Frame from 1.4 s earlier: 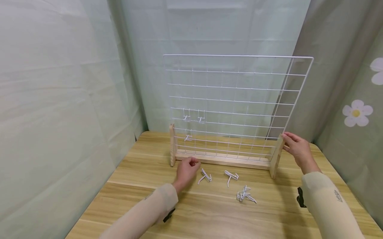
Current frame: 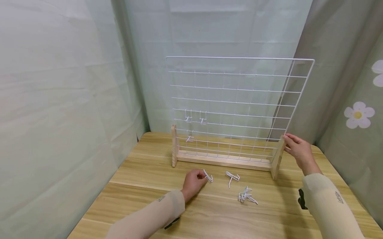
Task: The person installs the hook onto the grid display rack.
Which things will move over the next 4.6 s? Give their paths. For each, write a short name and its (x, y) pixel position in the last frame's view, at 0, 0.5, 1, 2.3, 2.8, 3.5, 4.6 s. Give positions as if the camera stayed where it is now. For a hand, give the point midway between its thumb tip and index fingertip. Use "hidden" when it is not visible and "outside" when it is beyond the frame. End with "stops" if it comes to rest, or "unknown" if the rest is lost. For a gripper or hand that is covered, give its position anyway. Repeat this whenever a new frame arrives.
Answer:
white metal display hook: (208, 176) (207, 176) (208, 176) (209, 168) (207, 164) (202, 160) (200, 145)
left hand: (200, 180) (200, 180) (200, 180) (202, 170) (200, 167) (198, 162) (195, 147)

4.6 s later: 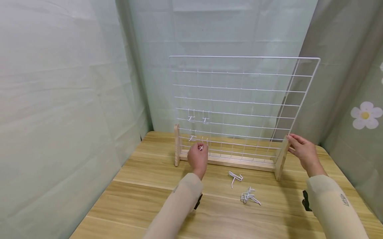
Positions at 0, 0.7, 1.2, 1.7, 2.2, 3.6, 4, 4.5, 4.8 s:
white metal display hook: (203, 145) (204, 137) stops
left hand: (198, 146) (198, 138) (198, 138) (200, 143) (190, 149) (169, 123) stops
right hand: (280, 135) (280, 135) (280, 135) (281, 136) (281, 136) (281, 136) (281, 135) (284, 145) (280, 160)

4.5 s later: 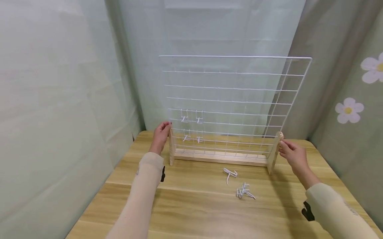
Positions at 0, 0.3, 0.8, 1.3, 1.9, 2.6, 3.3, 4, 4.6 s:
white metal display hook: (244, 190) (244, 190) (244, 190) (244, 189) (244, 189) (244, 182) (244, 181) (245, 172) (246, 162)
right hand: (275, 142) (271, 156) (250, 181) (239, 193) (237, 194) (238, 187) (237, 186) (240, 176) (240, 165)

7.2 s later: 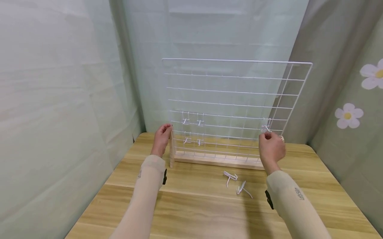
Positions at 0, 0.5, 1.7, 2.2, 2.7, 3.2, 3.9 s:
right hand: (259, 135) (256, 144) (253, 158) (250, 165) (247, 174) (242, 184) (239, 191)

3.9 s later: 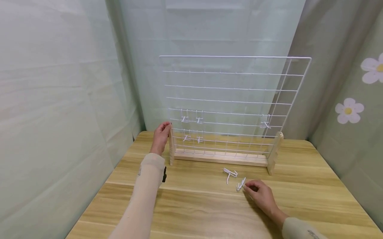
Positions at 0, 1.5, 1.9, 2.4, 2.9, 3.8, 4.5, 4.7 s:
white metal display hook: (241, 185) (242, 186) (242, 184) (243, 181) (247, 168) (253, 146) (253, 134) (252, 132)
right hand: (239, 188) (237, 188) (238, 187) (239, 182) (240, 172) (246, 148) (246, 135) (245, 134)

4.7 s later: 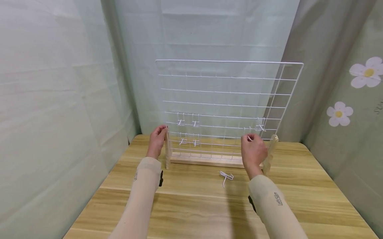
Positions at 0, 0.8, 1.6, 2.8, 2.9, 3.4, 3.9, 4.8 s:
white metal display hook: (248, 135) (249, 123) (246, 125) stops
right hand: (241, 136) (243, 125) (240, 131) (237, 150) (237, 152) (232, 164) (222, 176) (219, 182)

